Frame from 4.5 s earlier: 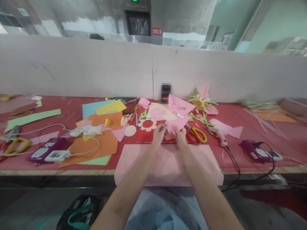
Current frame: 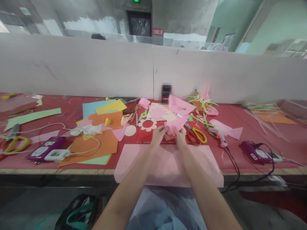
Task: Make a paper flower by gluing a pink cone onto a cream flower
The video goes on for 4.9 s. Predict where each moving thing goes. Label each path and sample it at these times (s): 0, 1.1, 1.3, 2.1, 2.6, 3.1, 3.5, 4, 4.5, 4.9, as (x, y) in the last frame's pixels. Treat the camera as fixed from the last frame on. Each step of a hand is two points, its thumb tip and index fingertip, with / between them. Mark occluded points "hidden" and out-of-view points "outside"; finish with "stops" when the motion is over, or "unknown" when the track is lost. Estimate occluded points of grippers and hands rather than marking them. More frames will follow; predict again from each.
left hand: (168, 127)/(167, 131) (169, 127)/(164, 132) (168, 127)/(163, 132) (168, 126)/(164, 132) (167, 126)/(162, 132) (163, 123)/(164, 130) (167, 126)/(165, 131) stops

